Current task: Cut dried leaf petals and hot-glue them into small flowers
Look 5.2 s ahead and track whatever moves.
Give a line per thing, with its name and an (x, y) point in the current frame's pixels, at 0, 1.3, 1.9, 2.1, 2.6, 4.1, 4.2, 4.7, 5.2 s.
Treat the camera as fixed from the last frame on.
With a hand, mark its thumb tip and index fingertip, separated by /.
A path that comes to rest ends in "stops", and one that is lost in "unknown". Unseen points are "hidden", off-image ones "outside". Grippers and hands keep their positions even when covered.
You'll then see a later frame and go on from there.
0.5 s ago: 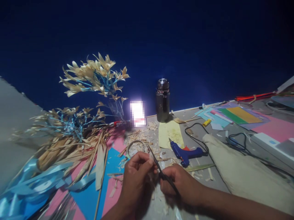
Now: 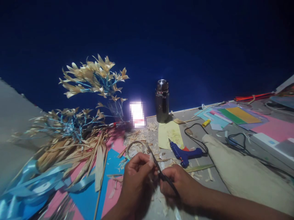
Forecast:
black-handled scissors: (159, 169) (173, 154) (159, 172) (159, 173) (174, 153) (160, 168) stops
small dried leaf petal: (151, 158) (161, 171) (149, 158) (149, 159) (157, 162) stops
left hand: (156, 161)/(150, 167) (161, 169)/(156, 171) (150, 156)/(146, 161) (150, 156)/(146, 162) (158, 162)/(154, 164) (159, 161)/(154, 165) stops
right hand: (156, 193)/(167, 194) (160, 180)/(165, 167) (158, 192)/(165, 197) (158, 191)/(167, 197) (159, 172)/(162, 163) (154, 187)/(163, 194) (155, 186)/(163, 193) (154, 183)/(164, 192) (153, 184)/(164, 192)

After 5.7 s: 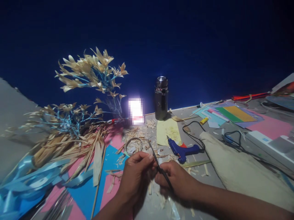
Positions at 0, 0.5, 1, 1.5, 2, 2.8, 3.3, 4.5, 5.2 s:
black-handled scissors: (158, 165) (158, 165) (158, 163) (160, 161) (172, 148) (174, 148) (176, 143) (174, 145) (167, 153)
small dried leaf petal: (153, 157) (153, 158) (152, 157) (152, 158) (161, 167) (161, 165) hidden hidden hidden
pale dried leaf strip: hidden hidden hidden hidden hidden hidden (134, 179) (135, 177) (159, 164)
left hand: (155, 156)/(151, 162) (156, 156)/(151, 162) (156, 157)/(151, 161) (155, 158)/(150, 162) (161, 173)/(158, 171) (159, 164)/(159, 166) (151, 142)/(147, 144) (135, 183)/(127, 196) (163, 174)/(154, 171)
right hand: (151, 181)/(160, 184) (151, 179)/(160, 186) (152, 177)/(161, 187) (152, 174)/(158, 178) (160, 170)/(164, 160) (161, 164)/(165, 159) (163, 156)/(167, 152) (162, 162)/(167, 159) (158, 174)/(158, 165)

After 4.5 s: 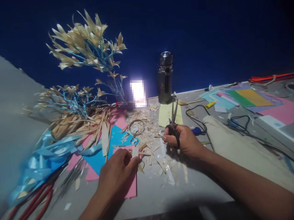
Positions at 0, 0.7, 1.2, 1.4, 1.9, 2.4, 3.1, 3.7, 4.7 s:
black-handled scissors: (173, 125) (166, 133) (166, 132) (165, 134) (168, 130) (170, 130) (168, 130) (170, 129) (171, 128)
pale dried leaf strip: (136, 151) (157, 140) (158, 140) (158, 142) (159, 148) (160, 143) (159, 147) (159, 148) (153, 140)
left hand: (137, 155)/(130, 165) (161, 149)/(153, 147) (161, 145)/(154, 149) (162, 146)/(155, 151) (162, 154)/(156, 158) (163, 148)/(158, 148) (162, 150)/(157, 153) (160, 152)/(155, 154) (153, 138)/(151, 142)
right hand: (160, 139)/(166, 137) (156, 149)/(157, 142) (156, 150)/(161, 142) (155, 150)/(162, 143) (162, 144)/(163, 140) (157, 143)/(162, 139) (160, 150)/(160, 142) (161, 148)/(163, 141) (156, 142)/(162, 136)

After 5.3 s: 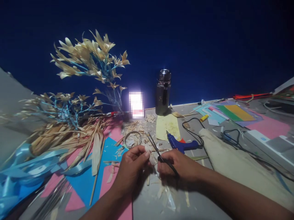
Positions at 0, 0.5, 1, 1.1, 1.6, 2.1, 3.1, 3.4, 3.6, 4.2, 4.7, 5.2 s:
black-handled scissors: (160, 156) (158, 163) (158, 162) (157, 162) (157, 164) (167, 148) (158, 165) (159, 166) (159, 165) (170, 148) (157, 162) (157, 162)
pale dried leaf strip: (148, 150) (147, 151) (146, 150) (146, 150) (145, 153) (159, 167) (143, 153) (144, 155) (144, 155) (154, 158) (147, 151) (146, 151)
left hand: (152, 152)/(147, 155) (151, 152)/(146, 158) (151, 151)/(146, 157) (151, 151)/(145, 158) (149, 153)/(144, 158) (160, 165)/(154, 169) (147, 154)/(143, 156) (148, 156)/(144, 158) (148, 158)/(145, 157) (159, 163)/(155, 163) (153, 154)/(145, 156) (154, 155)/(145, 157)
right hand: (154, 173)/(163, 175) (156, 180)/(165, 188) (155, 180)/(164, 185) (154, 180)/(164, 185) (155, 182)/(168, 188) (156, 169)/(161, 160) (156, 184)/(168, 188) (158, 187)/(170, 189) (157, 185)/(170, 189) (155, 168)/(160, 158) (153, 181)/(161, 185) (153, 179)/(163, 185)

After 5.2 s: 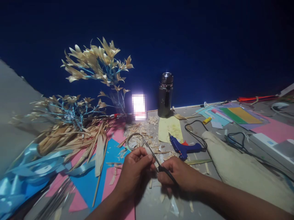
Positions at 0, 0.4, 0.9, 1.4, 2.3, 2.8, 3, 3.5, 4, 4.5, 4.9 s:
black-handled scissors: (159, 164) (159, 164) (162, 157) (173, 146) (162, 170) (162, 169) (163, 168) (162, 165) (163, 161) (175, 145) (171, 148)
pale dried leaf strip: (149, 152) (148, 152) (150, 155) (157, 162) (149, 160) (149, 158) (148, 158) (149, 155) (149, 152) (158, 157) (163, 168)
left hand: (156, 156)/(148, 158) (155, 156)/(147, 159) (153, 156)/(149, 157) (158, 161)/(153, 164) (149, 162)/(147, 160) (148, 158)/(147, 157) (148, 156)/(145, 155) (149, 154)/(144, 155) (149, 151)/(142, 154) (160, 159)/(154, 161) (165, 169)/(159, 172)
right hand: (156, 181)/(166, 188) (155, 182)/(168, 186) (154, 172)/(162, 174) (159, 163)/(164, 158) (160, 191)/(173, 196) (161, 191)/(175, 194) (161, 190)/(176, 193) (160, 183)/(175, 187) (162, 177)/(169, 186) (159, 165)/(161, 155) (161, 173)/(163, 163)

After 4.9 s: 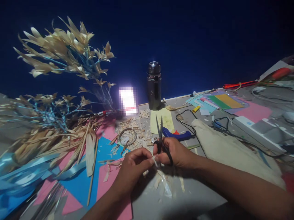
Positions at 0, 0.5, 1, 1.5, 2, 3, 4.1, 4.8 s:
black-handled scissors: (161, 139) (151, 151) (149, 156) (150, 156) (150, 157) (150, 157) hidden (163, 125)
pale dried leaf strip: (154, 159) (141, 145) (139, 145) (139, 146) (139, 146) (138, 148) (135, 135) hidden
left hand: (156, 160)/(151, 164) (144, 148)/(138, 148) (143, 147)/(138, 152) (143, 148)/(139, 153) (142, 149)/(137, 154) (143, 149)/(138, 154) (140, 137)/(133, 137) (142, 111)/(140, 110)
right hand: (152, 165)/(154, 154) (147, 160)/(150, 172) (144, 174)/(154, 177) (147, 174)/(156, 178) (147, 174)/(158, 180) (146, 173)/(159, 178) unknown

